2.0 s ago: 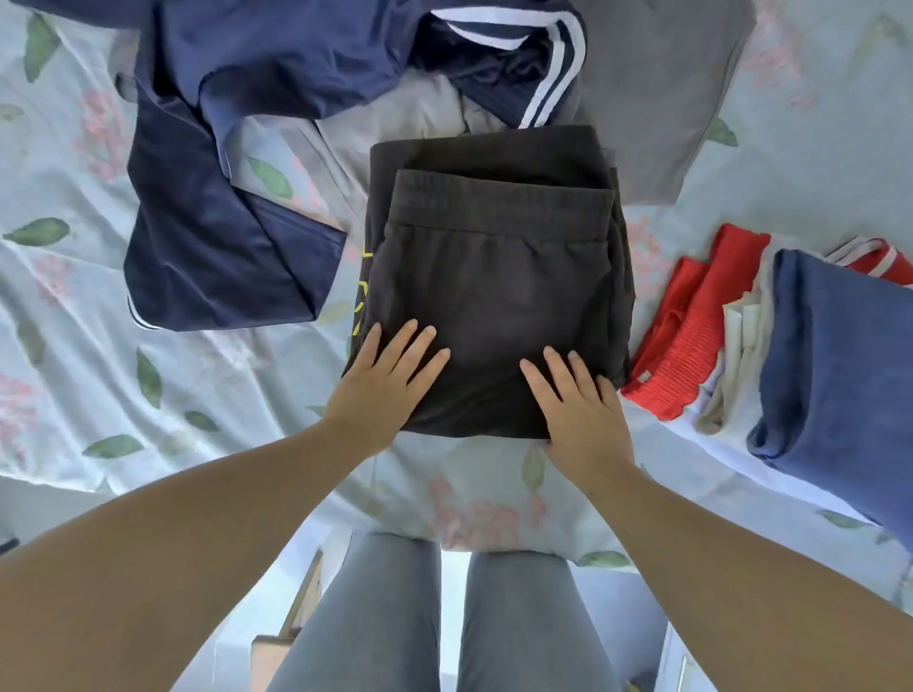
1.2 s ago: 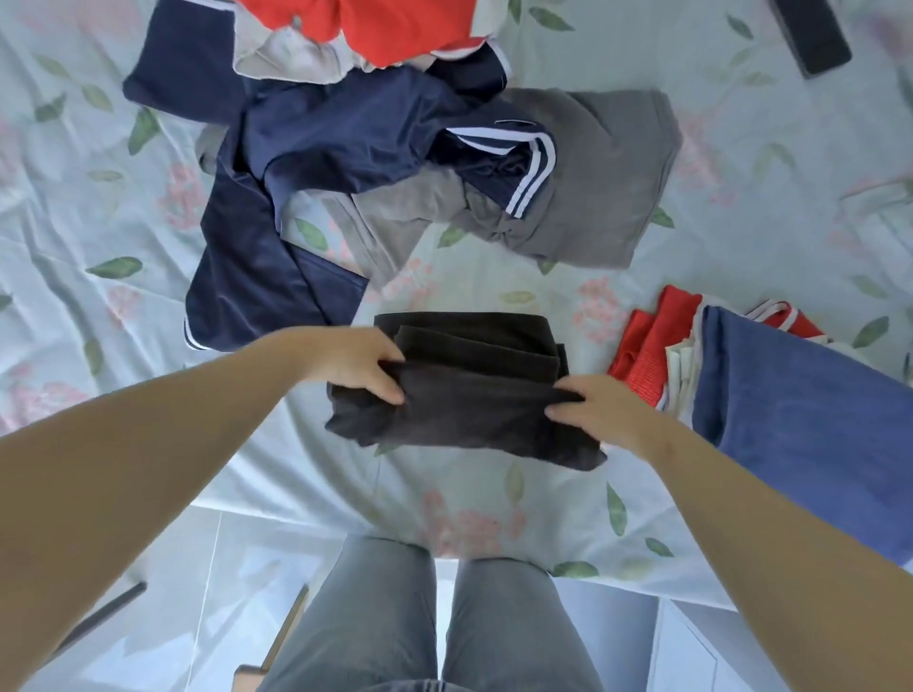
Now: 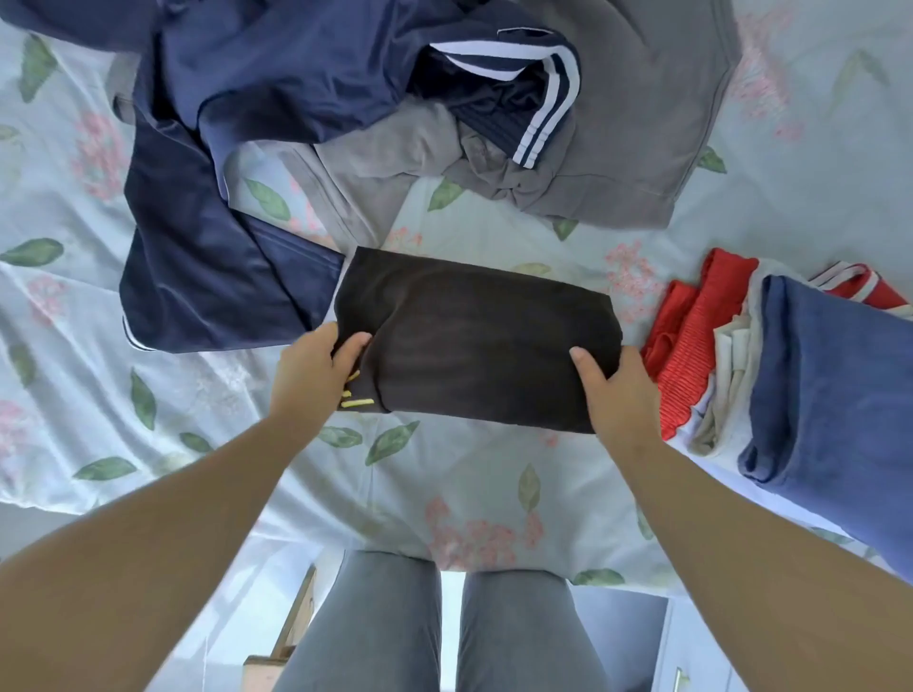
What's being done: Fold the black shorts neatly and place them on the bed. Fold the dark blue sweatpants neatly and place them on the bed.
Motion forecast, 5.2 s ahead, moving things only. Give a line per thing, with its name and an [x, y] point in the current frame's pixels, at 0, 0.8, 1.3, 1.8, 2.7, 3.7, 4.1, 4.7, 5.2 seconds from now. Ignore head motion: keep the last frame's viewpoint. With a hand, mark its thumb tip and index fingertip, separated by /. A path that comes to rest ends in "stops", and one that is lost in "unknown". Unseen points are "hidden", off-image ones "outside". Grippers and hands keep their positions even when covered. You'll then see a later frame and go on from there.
black shorts with yellow print: [478, 342] [493, 349] outside [909, 491] [847, 453] [783, 433] stops
navy sweatpants with white stripes: [257, 93] [257, 93] [257, 93] [257, 93] [257, 93] [237, 106] [185, 110] [213, 96] outside
left hand: [360, 330]/[340, 354] [398, 300]/[388, 312] outside/[825, 314] [882, 463]/[899, 419] [813, 438]/[812, 391] [253, 325]/[249, 313] [63, 258]/[91, 292] unknown
right hand: [578, 345]/[598, 358] [594, 345]/[603, 342] outside outside [874, 453]/[885, 439] [393, 366]/[401, 326] [355, 361]/[370, 319] unknown

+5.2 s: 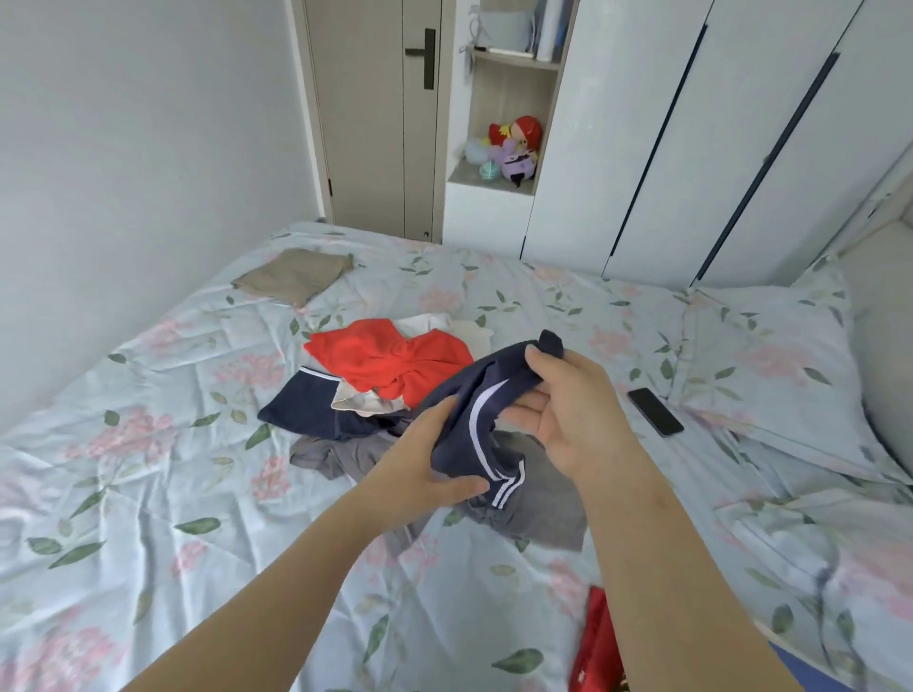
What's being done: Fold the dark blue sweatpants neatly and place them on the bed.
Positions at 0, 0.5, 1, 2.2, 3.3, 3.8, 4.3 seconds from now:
navy sweatpants with white stripes: [471, 421] [509, 412] [461, 402] [444, 492] [449, 489] [447, 445] [436, 315]
left hand: [486, 473]/[469, 396] [505, 401]/[488, 399] [449, 312]/[472, 329] [435, 359]/[438, 358] [476, 409]/[462, 408] [486, 343]/[450, 348] [387, 68]/[410, 73]
right hand: [520, 350]/[505, 354] [556, 308]/[543, 313] [482, 458]/[475, 451] [500, 482]/[504, 487] [499, 398]/[505, 366] [498, 363]/[500, 367] [563, 256]/[555, 270]

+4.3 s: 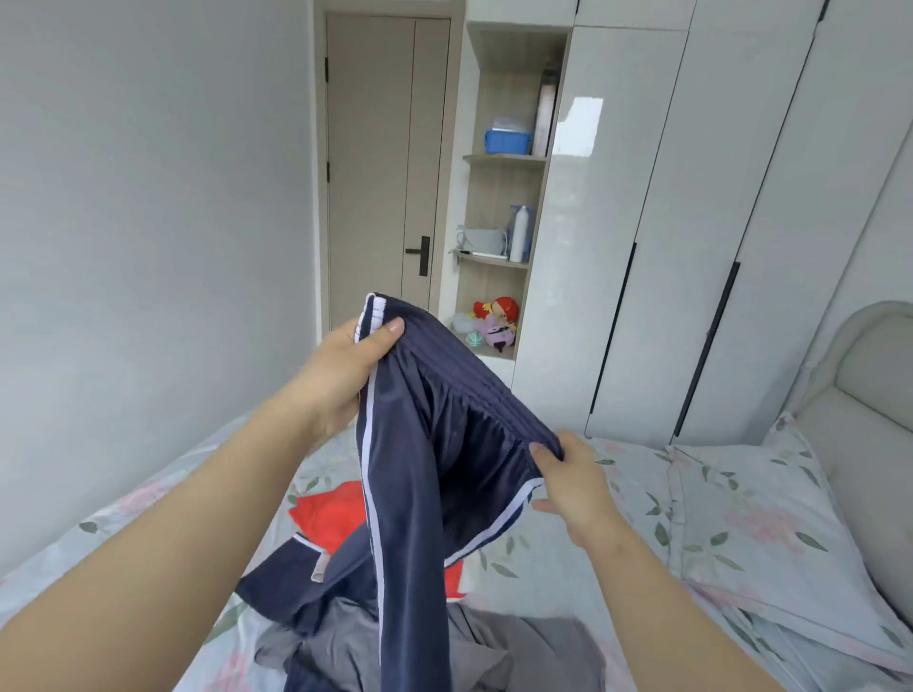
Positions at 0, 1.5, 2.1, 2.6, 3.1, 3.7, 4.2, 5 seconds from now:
navy sweatpants with white stripes: [428, 485] [462, 507] [439, 531] [437, 483] [400, 455] [367, 371] [268, 487] [118, 293]
left hand: [402, 321]/[417, 323] [390, 368]/[394, 370] [506, 400]/[474, 368] [416, 337]/[429, 326] [357, 279]/[367, 285] outside [30, 100]/[74, 168] outside
right hand: [536, 441]/[531, 452] [556, 383]/[549, 379] [549, 328]/[464, 365] [469, 366]/[458, 353] [435, 300]/[432, 291] outside [252, 119]/[265, 171] [92, 44]/[57, 20]

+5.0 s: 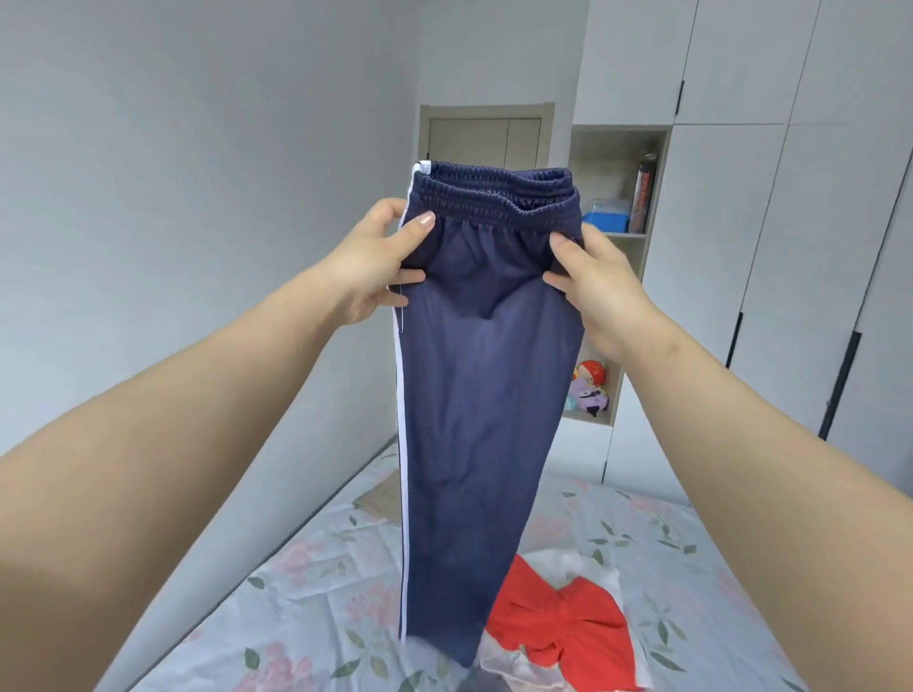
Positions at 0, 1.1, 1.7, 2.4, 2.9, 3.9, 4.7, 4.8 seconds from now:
navy sweatpants with white stripes: [478, 399] outside outside outside outside outside outside outside
left hand: [431, 211]/[430, 213] outside [398, 647]/[377, 622] outside outside outside/[358, 676] outside outside
right hand: [550, 235]/[539, 223] outside [475, 641]/[488, 622] outside outside outside/[518, 691] outside outside

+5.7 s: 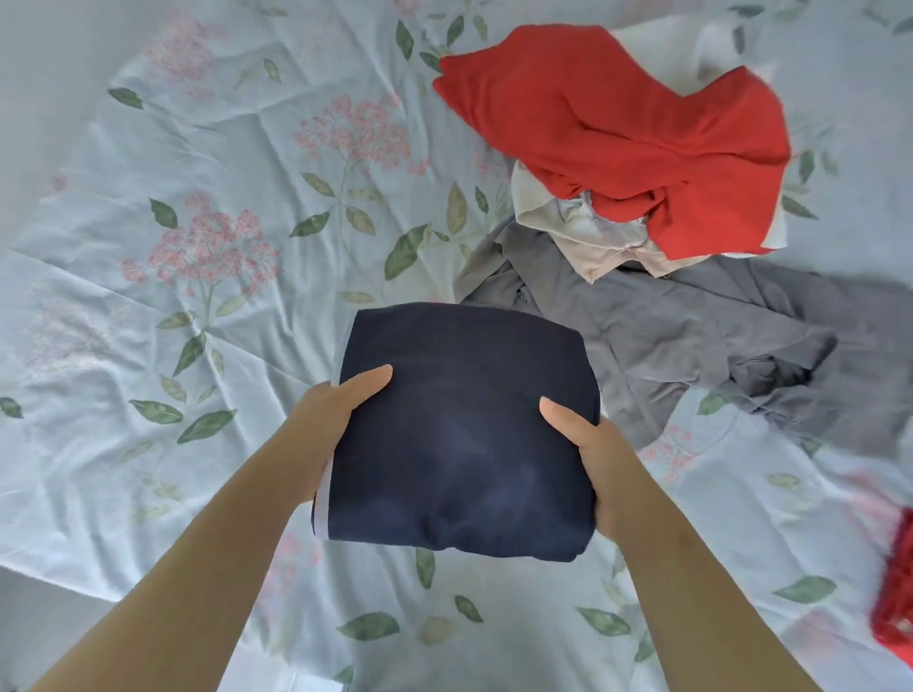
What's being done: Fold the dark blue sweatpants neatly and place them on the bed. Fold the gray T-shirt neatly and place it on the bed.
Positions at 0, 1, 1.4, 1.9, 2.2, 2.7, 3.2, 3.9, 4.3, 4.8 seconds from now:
navy sweatpants with white stripes: [459, 432] hidden hidden outside outside outside outside stops
gray T-shirt: [699, 340] [699, 340] [699, 340] [699, 340] [699, 340] [699, 340] [699, 340] [699, 340] [689, 335] [821, 346]
left hand: [400, 374]/[402, 383] outside outside outside outside outside [792, 565]/[807, 487] [661, 436]/[644, 384] [625, 436]/[622, 413] [779, 324]/[755, 346]
right hand: [535, 400]/[524, 392] outside outside outside outside outside [892, 609]/[893, 524] [739, 478]/[730, 425] [715, 500]/[719, 431] [828, 482]/[825, 414]

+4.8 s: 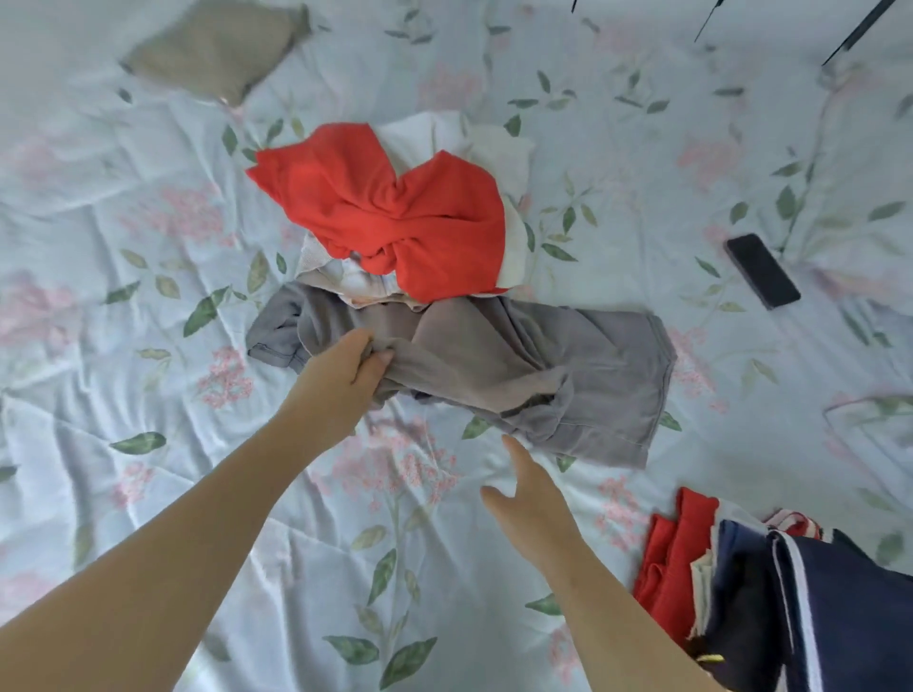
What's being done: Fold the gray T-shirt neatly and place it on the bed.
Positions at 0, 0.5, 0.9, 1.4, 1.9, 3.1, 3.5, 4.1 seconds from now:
gray T-shirt: [478, 364] [473, 517] [450, 597] outside [403, 663] [425, 673] [410, 625] outside
left hand: [383, 346]/[377, 366] [369, 442]/[409, 498] [44, 475]/[131, 497] outside unknown
right hand: [487, 482]/[503, 423] [548, 530]/[527, 545] [684, 615]/outside outside [580, 639]/[579, 639] [566, 674]/outside [605, 625]/outside outside

